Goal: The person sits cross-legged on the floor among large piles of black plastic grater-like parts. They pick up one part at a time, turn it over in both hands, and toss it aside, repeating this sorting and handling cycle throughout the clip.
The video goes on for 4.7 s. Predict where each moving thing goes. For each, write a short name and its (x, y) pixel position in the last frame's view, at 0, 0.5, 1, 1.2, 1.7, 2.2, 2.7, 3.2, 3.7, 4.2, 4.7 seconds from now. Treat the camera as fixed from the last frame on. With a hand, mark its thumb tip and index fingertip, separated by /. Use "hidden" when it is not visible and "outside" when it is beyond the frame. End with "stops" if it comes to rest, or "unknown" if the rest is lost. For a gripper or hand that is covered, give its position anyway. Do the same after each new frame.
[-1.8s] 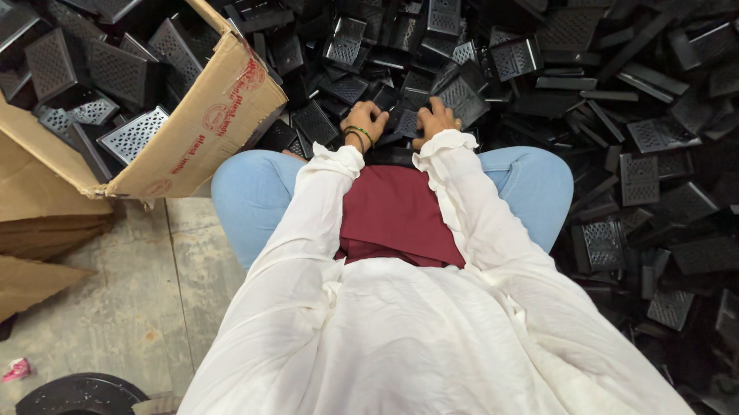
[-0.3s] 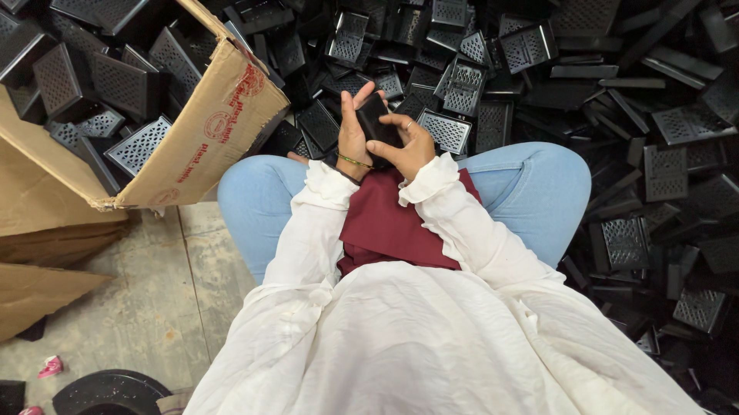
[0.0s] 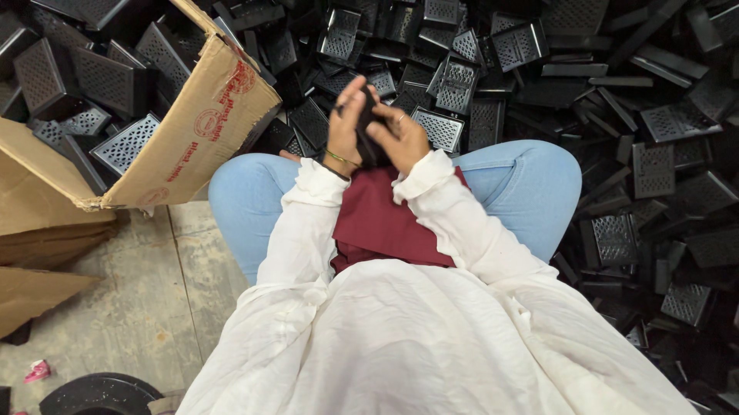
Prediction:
black perforated plastic part: (368, 124) (377, 87) (112, 97) (119, 118) stops
black perforated plastic part: hidden hidden hidden hidden (330, 98) (332, 107) (377, 88) (362, 104) (359, 102) (361, 104) (352, 100)
left hand: (354, 94)/(362, 76) (381, 119)/(379, 104) (214, 60)/(246, 50) (316, 74)/(334, 78) (325, 70)/(327, 68) (326, 74)/(319, 76) (366, 80)/(372, 90) (320, 76)/(360, 72) (308, 74)/(351, 65) (323, 80)/(353, 70) (325, 71)/(342, 57)
right hand: (372, 128)/(373, 108) (406, 106)/(402, 99) (425, 60)/(426, 47) (420, 67)/(419, 57) (356, 89)/(355, 77) (370, 91)/(368, 90) (370, 115)/(391, 88) (360, 128)/(369, 102) (357, 128)/(366, 101) (361, 132)/(367, 102) (378, 112)/(368, 102)

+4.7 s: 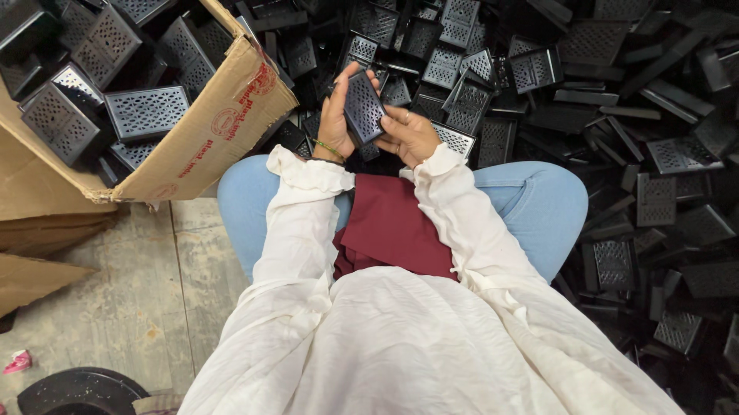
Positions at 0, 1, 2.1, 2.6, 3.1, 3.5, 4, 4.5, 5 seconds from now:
black perforated plastic part: (364, 107) (107, 69) stops
black perforated plastic part: hidden (364, 65) (399, 89) (380, 94) (373, 111) (376, 109) (375, 117) (390, 86) (395, 81)
left hand: (340, 78)/(357, 64) (350, 68)/(350, 69) (362, 85)/(359, 89) (376, 88)/(368, 98) (330, 70)/(371, 71) (335, 74)/(376, 75) (375, 85)/(380, 77) (392, 107)/(393, 97) (389, 115)/(391, 105)
right hand: (388, 121)/(379, 111) (364, 63)/(376, 67) (399, 102)/(397, 95) (381, 122)/(408, 89) (370, 137)/(379, 110) (370, 134)/(382, 106) (369, 128)/(381, 102) (412, 104)/(406, 99) (417, 106)/(410, 94)

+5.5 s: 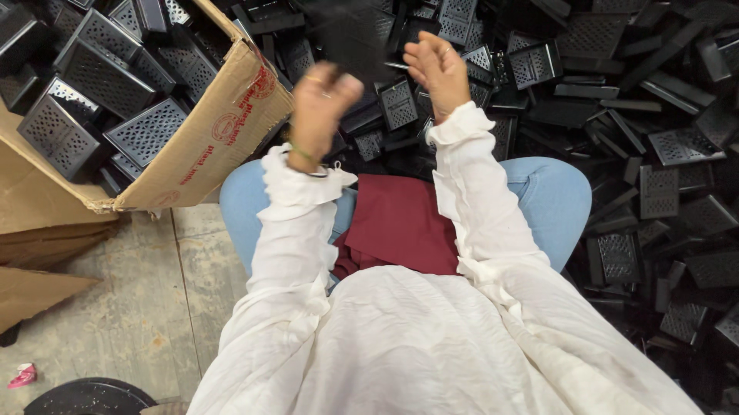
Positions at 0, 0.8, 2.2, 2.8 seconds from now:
black perforated plastic part: (352, 40) (184, 42) stops
black perforated plastic part: hidden hidden (414, 94) (374, 108)
left hand: (356, 86)/(344, 70) (333, 73)/(304, 43) (337, 67)/(341, 64) (331, 73)/(371, 66)
right hand: (425, 48)/(420, 39) (344, 80)/(350, 73) (401, 117)/(419, 86) (369, 135)/(379, 106)

